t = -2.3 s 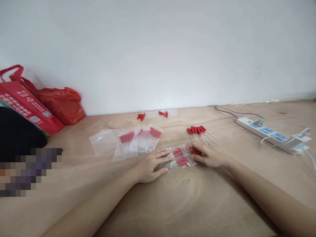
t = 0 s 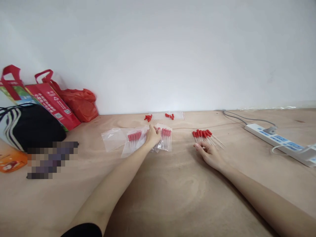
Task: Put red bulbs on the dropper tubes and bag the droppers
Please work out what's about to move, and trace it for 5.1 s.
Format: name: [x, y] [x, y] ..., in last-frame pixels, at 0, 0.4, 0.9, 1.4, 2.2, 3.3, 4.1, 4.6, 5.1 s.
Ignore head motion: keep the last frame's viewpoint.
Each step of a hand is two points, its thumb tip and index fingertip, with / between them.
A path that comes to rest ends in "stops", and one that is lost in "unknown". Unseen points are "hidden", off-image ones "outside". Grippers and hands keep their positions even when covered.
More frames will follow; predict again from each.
clear zip bag: [114, 139] [113, 137] [137, 149] [177, 167] [175, 164] stops
dropper with red bulb: hidden hidden hidden hidden hidden [207, 134] [186, 156] [176, 166] [176, 165]
left hand: [159, 130]/[157, 128] [124, 136]/[112, 134] unknown
right hand: [195, 145]/[195, 150] [194, 147]/[194, 151] [192, 150]/[194, 155] [188, 160]/[191, 165] [192, 177]/[184, 173] [209, 124]/[212, 127] [195, 151]/[197, 151] [188, 163]/[184, 165] [212, 134]/[213, 134]

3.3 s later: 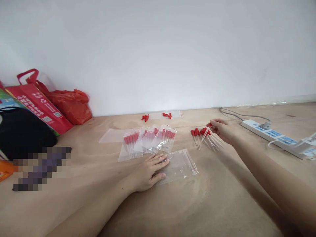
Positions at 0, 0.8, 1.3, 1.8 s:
dropper with red bulb: [205, 133] [186, 157] [176, 166] [176, 166]
right hand: [207, 122]/[210, 125] [195, 150]/[196, 150] [188, 163]/[184, 166] [210, 132]/[211, 132]

